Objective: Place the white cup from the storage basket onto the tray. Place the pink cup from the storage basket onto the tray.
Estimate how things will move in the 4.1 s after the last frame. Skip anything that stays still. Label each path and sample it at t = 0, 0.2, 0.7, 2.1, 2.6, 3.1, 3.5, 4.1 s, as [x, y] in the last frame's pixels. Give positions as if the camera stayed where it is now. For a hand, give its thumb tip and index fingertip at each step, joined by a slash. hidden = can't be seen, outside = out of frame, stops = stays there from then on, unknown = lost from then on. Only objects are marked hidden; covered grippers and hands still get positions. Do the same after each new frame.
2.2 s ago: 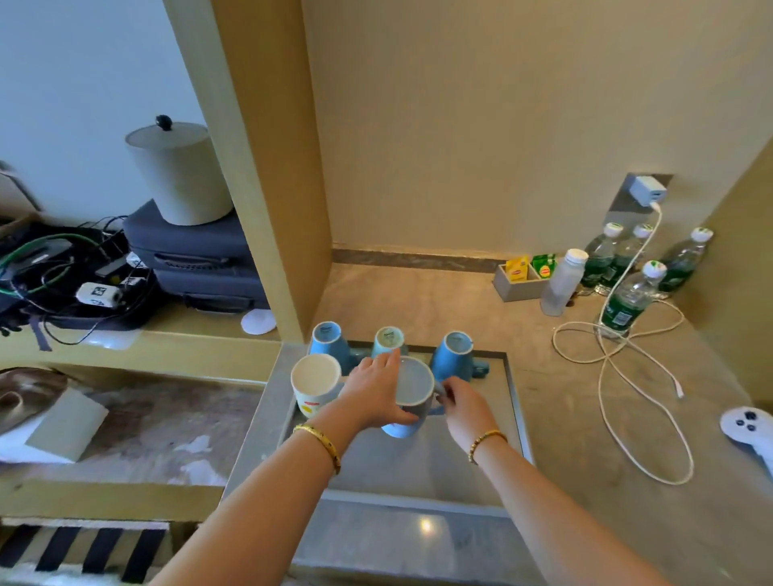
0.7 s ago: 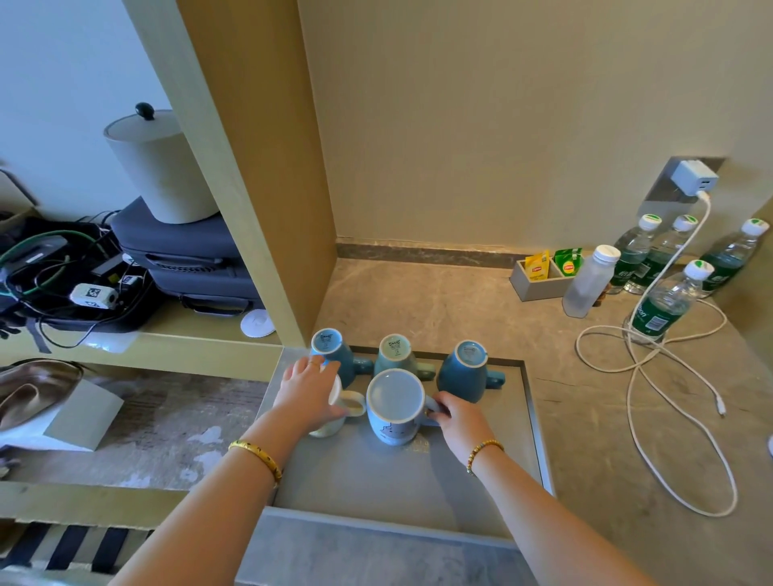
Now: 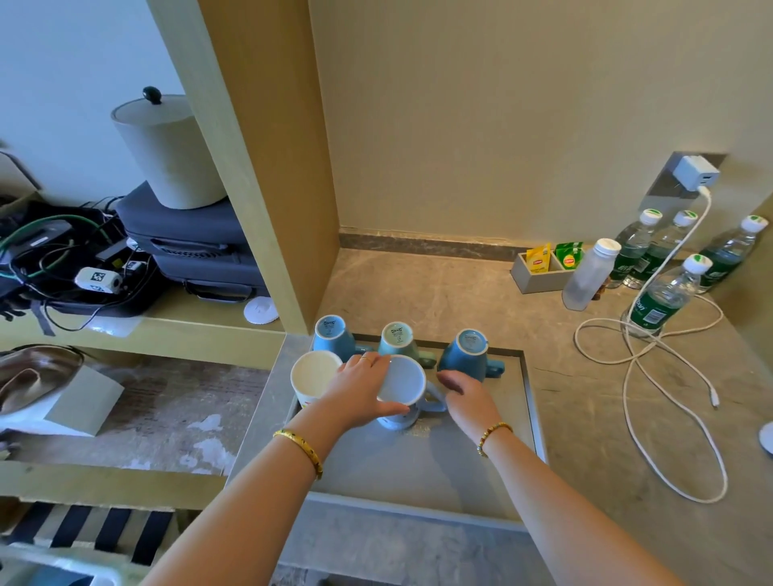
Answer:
left hand: [407, 402]/[389, 350] [372, 367]/[364, 343] [130, 448]/[142, 431] outside outside outside outside outside
right hand: [449, 391]/[435, 374] [438, 363]/[423, 350] [211, 432]/[191, 420] outside outside outside outside outside

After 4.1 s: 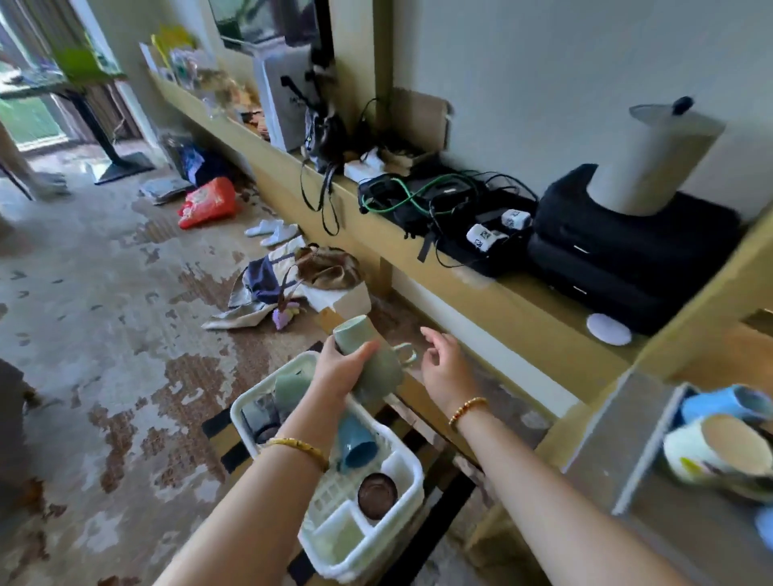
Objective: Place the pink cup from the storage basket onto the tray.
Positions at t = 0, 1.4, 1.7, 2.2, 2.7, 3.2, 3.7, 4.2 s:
green tapered mug: [368, 358] outside outside outside outside outside outside outside
left hand: [375, 338]/[352, 334] outside outside outside outside outside outside outside
right hand: [428, 351]/[419, 329] outside outside outside outside outside outside outside

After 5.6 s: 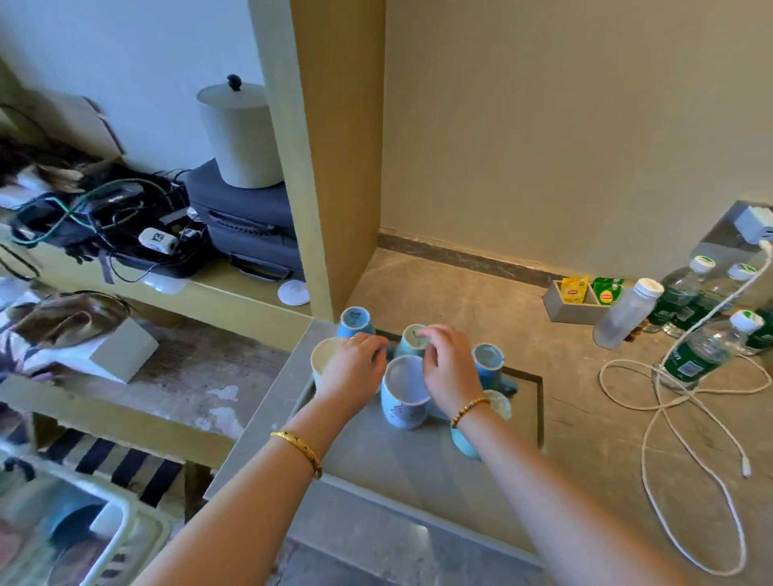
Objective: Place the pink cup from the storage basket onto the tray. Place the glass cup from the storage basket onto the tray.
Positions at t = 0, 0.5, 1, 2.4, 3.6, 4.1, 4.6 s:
blue tapered mug: [75, 526] [75, 526] [75, 526] [18, 549] [183, 385] [332, 386] [331, 406]
left hand: [381, 347]/[386, 342] [85, 443]/[102, 429] outside outside [150, 372]/[173, 374] [326, 354]/[332, 368] [357, 380]/[350, 370]
right hand: [433, 348]/[419, 335] [140, 429]/[126, 426] outside [15, 519]/[11, 515] [166, 382]/[186, 375] [310, 398]/[335, 365] [379, 395]/[371, 370]

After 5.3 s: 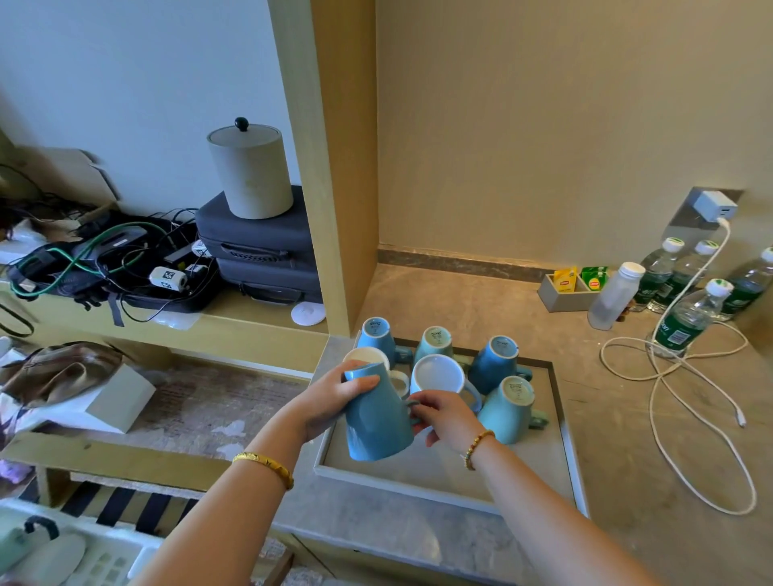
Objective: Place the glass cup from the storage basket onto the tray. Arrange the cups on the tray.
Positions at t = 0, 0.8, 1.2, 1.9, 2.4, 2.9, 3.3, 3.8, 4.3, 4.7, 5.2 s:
blue tapered mug: [376, 413] [359, 438] [356, 435] [357, 433] [358, 436] [349, 440] stops
green tapered mug: [11, 550] [11, 550] [11, 550] [11, 550] [11, 550] [11, 550] [11, 550] [11, 550] outside outside outside
left hand: [387, 378]/[386, 372] [351, 443]/[364, 397] [365, 438]/[359, 396] [366, 435]/[357, 394] [364, 439]/[354, 395] [241, 405]/[246, 389] [8, 552]/[28, 537] outside outside outside outside
right hand: [414, 406]/[403, 404] [393, 442]/[395, 436] [387, 440]/[390, 441] [388, 438]/[391, 438] [386, 443]/[387, 440] [295, 369]/[291, 375] [58, 513]/[60, 526] outside/[4, 549] outside [16, 553]/outside outside

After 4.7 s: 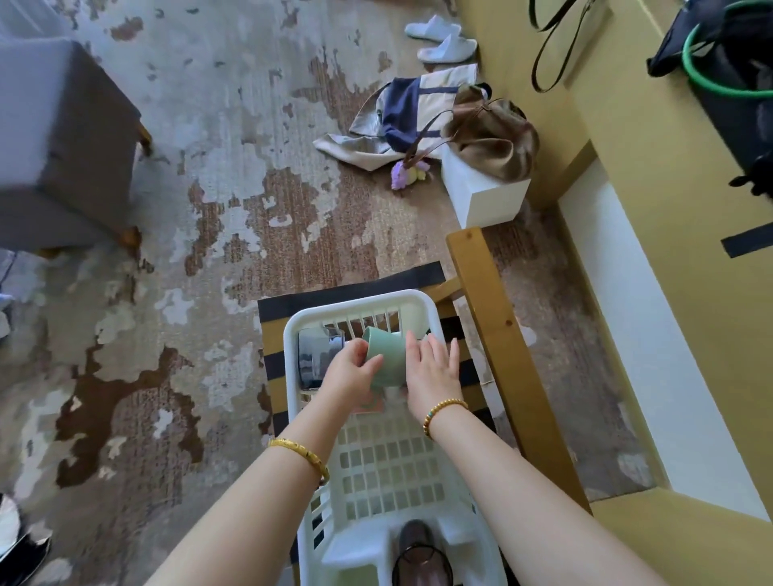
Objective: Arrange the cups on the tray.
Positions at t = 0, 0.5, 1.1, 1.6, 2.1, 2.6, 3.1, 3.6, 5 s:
green tapered mug: [388, 358] [370, 400] outside hidden hidden hidden outside outside hidden
left hand: [380, 354]/[377, 352] [337, 383]/[343, 383] outside unknown
right hand: [410, 375]/[410, 322] [380, 424]/[406, 390] outside unknown

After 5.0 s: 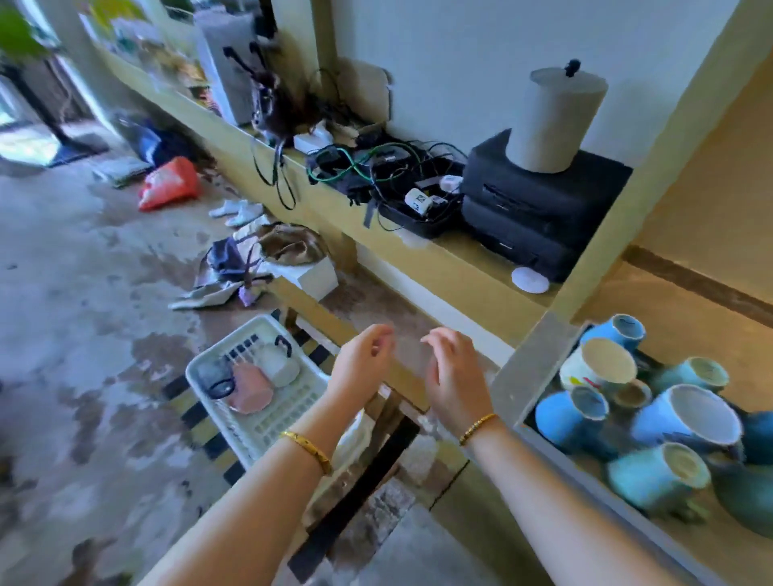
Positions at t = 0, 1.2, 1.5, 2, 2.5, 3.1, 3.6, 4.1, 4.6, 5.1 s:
white ribbed cup with black handle: [277, 365] [277, 365] [276, 370] [286, 391] [280, 366] [275, 352] [441, 322] [726, 449] outside [748, 549]
left hand: [387, 338]/[395, 331] [228, 380]/[233, 363] [251, 393]/[252, 376] [258, 399]/[256, 385] [248, 395]/[243, 354] [253, 382]/[242, 313] [449, 366]/[423, 280] outside/[755, 406] outside outside
right hand: [438, 360]/[425, 346] [278, 350]/[269, 338] [277, 343]/[275, 341] [286, 357]/[284, 356] [288, 339]/[285, 347] [301, 357]/[293, 359] [483, 350]/[458, 361] outside outside outside

